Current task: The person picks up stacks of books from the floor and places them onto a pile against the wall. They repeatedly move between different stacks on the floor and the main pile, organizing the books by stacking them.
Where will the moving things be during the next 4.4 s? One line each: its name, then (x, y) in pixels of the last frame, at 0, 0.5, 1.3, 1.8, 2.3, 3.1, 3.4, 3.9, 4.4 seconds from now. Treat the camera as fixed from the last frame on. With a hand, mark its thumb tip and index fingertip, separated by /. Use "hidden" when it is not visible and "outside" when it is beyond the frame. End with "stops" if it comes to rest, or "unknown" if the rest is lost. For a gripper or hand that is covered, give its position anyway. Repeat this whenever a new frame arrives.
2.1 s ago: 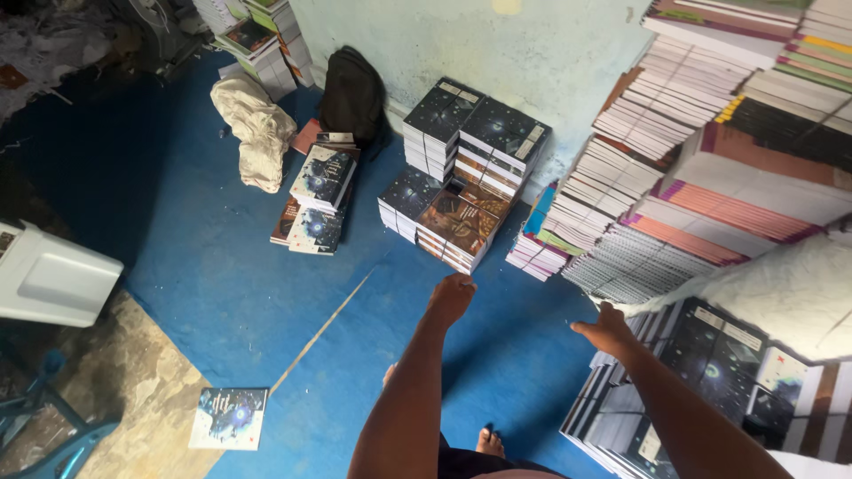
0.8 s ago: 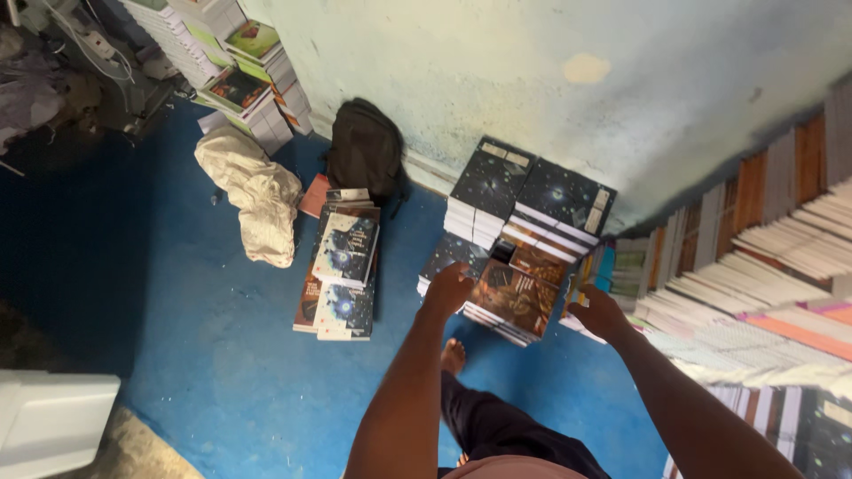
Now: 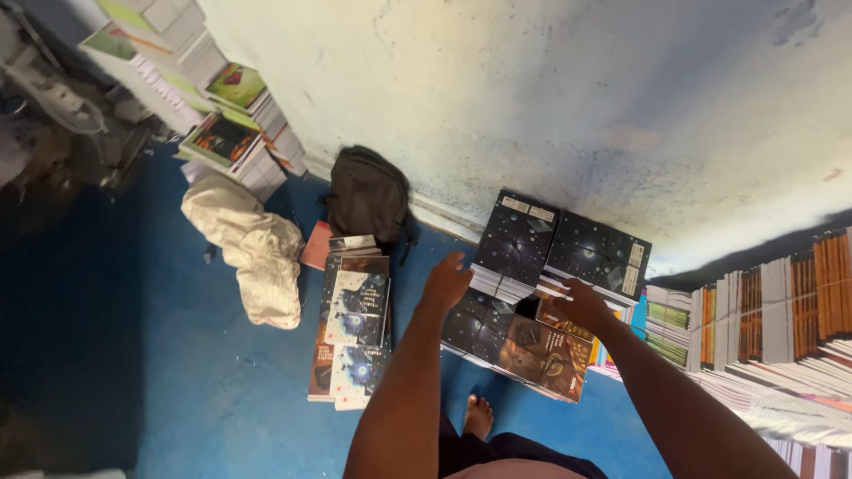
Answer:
tied bundle of black space-cover notebooks: (515, 241) (515, 241) (533, 245) (535, 251) (535, 257) (511, 290) (508, 310) (551, 378) outside
left hand: (470, 272)/(459, 253) (496, 223)/(493, 210) (503, 227)/(501, 223) (505, 231)/(502, 227) (498, 247)/(497, 246) (469, 282)/(455, 296) (460, 299)/(442, 331) (489, 323)/(502, 365) (598, 430)/(627, 459)
right hand: (552, 299)/(564, 282) (542, 261)/(555, 253) (531, 245)/(536, 252) (527, 244)/(542, 251) (527, 246)/(526, 255) (510, 304)/(508, 281) (507, 300)/(513, 306) (549, 366)/(551, 378) outside

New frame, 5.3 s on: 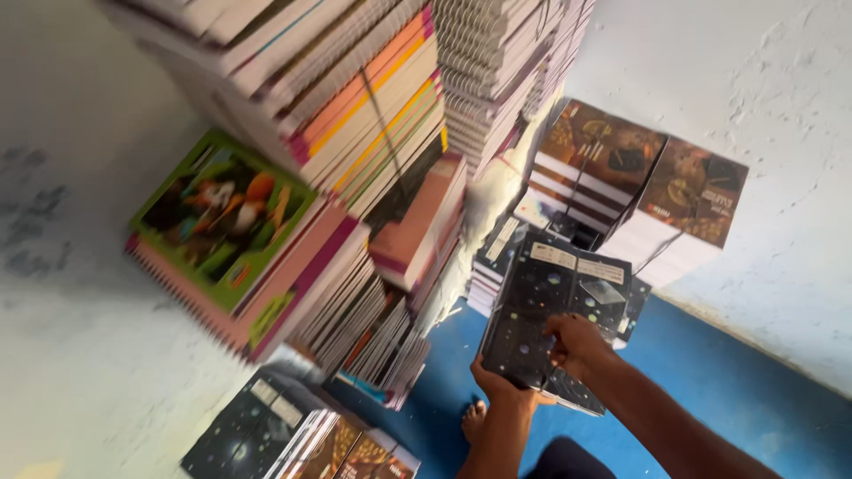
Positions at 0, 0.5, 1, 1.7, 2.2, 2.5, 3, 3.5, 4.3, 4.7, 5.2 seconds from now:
tied bundle of black space-cover notebooks: (556, 319) (546, 244) (541, 228) (546, 232) (542, 228) (538, 223) (534, 220) (546, 218) (550, 202) stops
left hand: (481, 355)/(503, 335) (482, 260)/(500, 238) (506, 224)/(480, 227) (476, 240)/(491, 251) (479, 218)/(503, 232) (511, 207)/(505, 229) (518, 223)/(508, 241) (533, 252)/(527, 215) (490, 292)/(481, 288) (468, 318)/(457, 320) (460, 291)/(459, 290)
right hand: (546, 327)/(558, 326) (541, 240)/(549, 243) (536, 224)/(543, 223) (545, 207)/(546, 213) (546, 221)/(546, 189) (541, 218)/(543, 187) (542, 215)/(544, 186) (559, 224)/(554, 190) (547, 246)/(538, 219) (548, 231)/(541, 214) (546, 234)/(541, 221)

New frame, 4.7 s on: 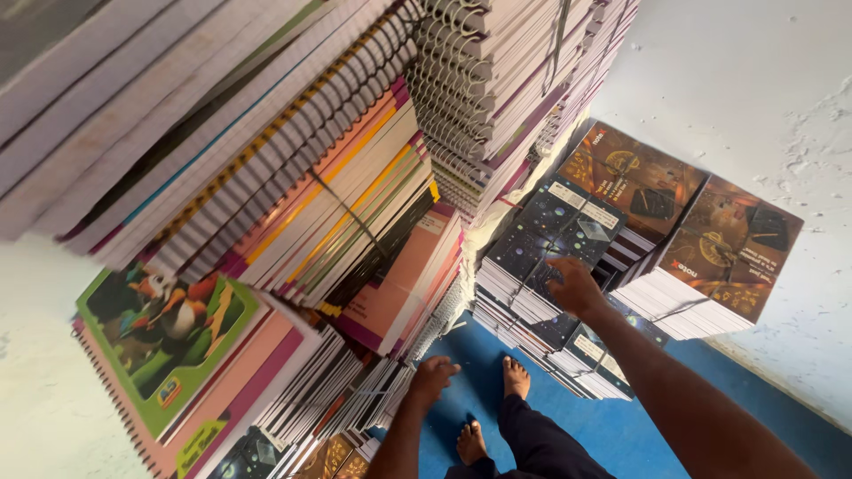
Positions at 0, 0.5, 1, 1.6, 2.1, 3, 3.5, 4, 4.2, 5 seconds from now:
left hand: (458, 368)/(449, 362) (444, 352)/(447, 345) (442, 408)/(446, 396) outside outside outside outside outside outside/(201, 478) outside
right hand: (551, 283)/(547, 262) (544, 295)/(542, 276) (555, 344)/(550, 325) (533, 433)/(520, 408) outside/(453, 458) outside outside (260, 463)/(244, 437) (263, 455)/(235, 431) (281, 445)/(285, 433)

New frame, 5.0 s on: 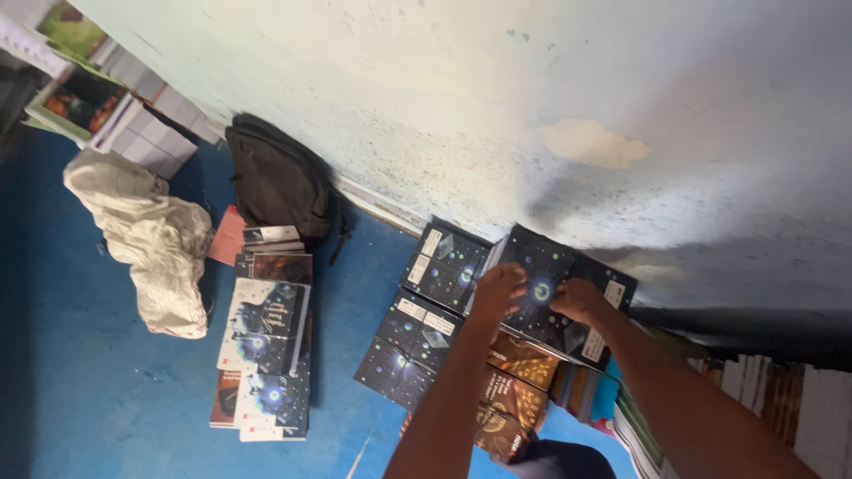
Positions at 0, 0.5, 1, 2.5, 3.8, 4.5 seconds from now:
tied bundle of black space-cover notebooks: (555, 294) (540, 322) (532, 390) outside outside outside
left hand: (520, 272)/(520, 267) (480, 322)/(483, 320) (459, 407)/(441, 371) outside outside outside
right hand: (551, 306)/(556, 302) (534, 321)/(544, 320) (534, 380)/(535, 386) outside outside outside

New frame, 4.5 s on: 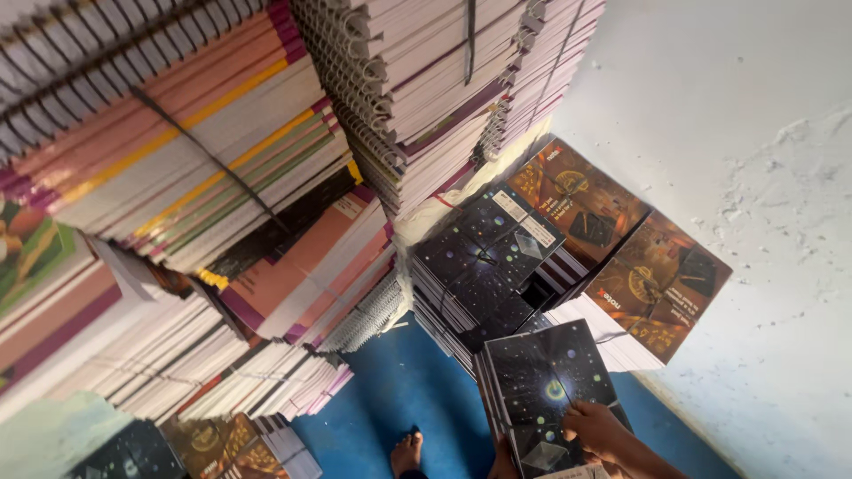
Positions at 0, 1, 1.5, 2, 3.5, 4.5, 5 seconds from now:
tied bundle of black space-cover notebooks: (549, 399) (553, 350) (541, 352) (535, 344) (527, 351) (522, 347) (522, 343)
left hand: (417, 433)/(417, 424) (456, 397)/(441, 397) (512, 364)/(538, 370) (555, 358)/(544, 371) (552, 400)/(521, 347) stops
right hand: (563, 421)/(575, 426) (566, 363)/(572, 364) (562, 371)/(543, 336) (559, 361)/(544, 329) (571, 379)/(548, 337) (567, 375)/(543, 331) (567, 372)/(543, 332)

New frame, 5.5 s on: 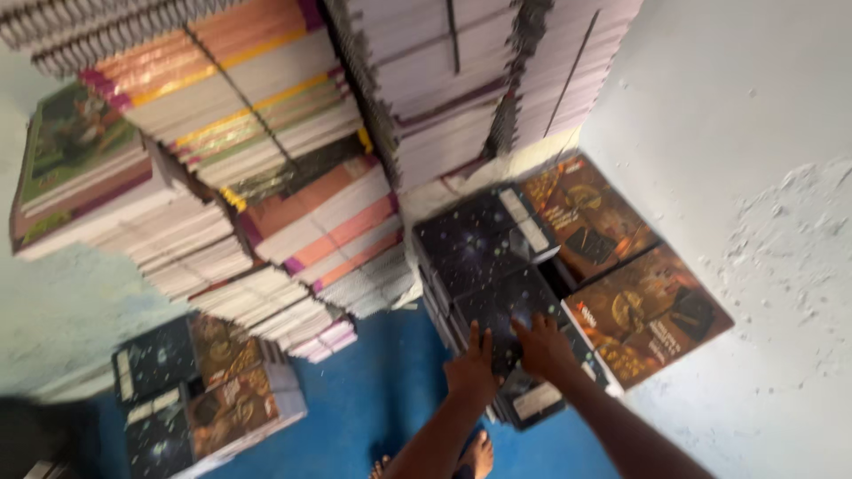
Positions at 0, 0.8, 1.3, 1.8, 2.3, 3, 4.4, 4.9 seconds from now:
tied bundle of black space-cover notebooks: (522, 343) (542, 309) (542, 309) (542, 309) (542, 309) (542, 309) hidden hidden
left hand: (500, 379)/(487, 327) (423, 416)/(409, 376) outside/(269, 446) outside outside outside (219, 462)/(232, 462) (206, 464)/(228, 467)
right hand: (527, 358)/(513, 319) (457, 364)/(460, 327) (321, 433)/(325, 388) (212, 476)/(208, 430) (162, 476)/(154, 436) (99, 469)/(108, 435) (215, 445)/(212, 426) (222, 438)/(227, 434)

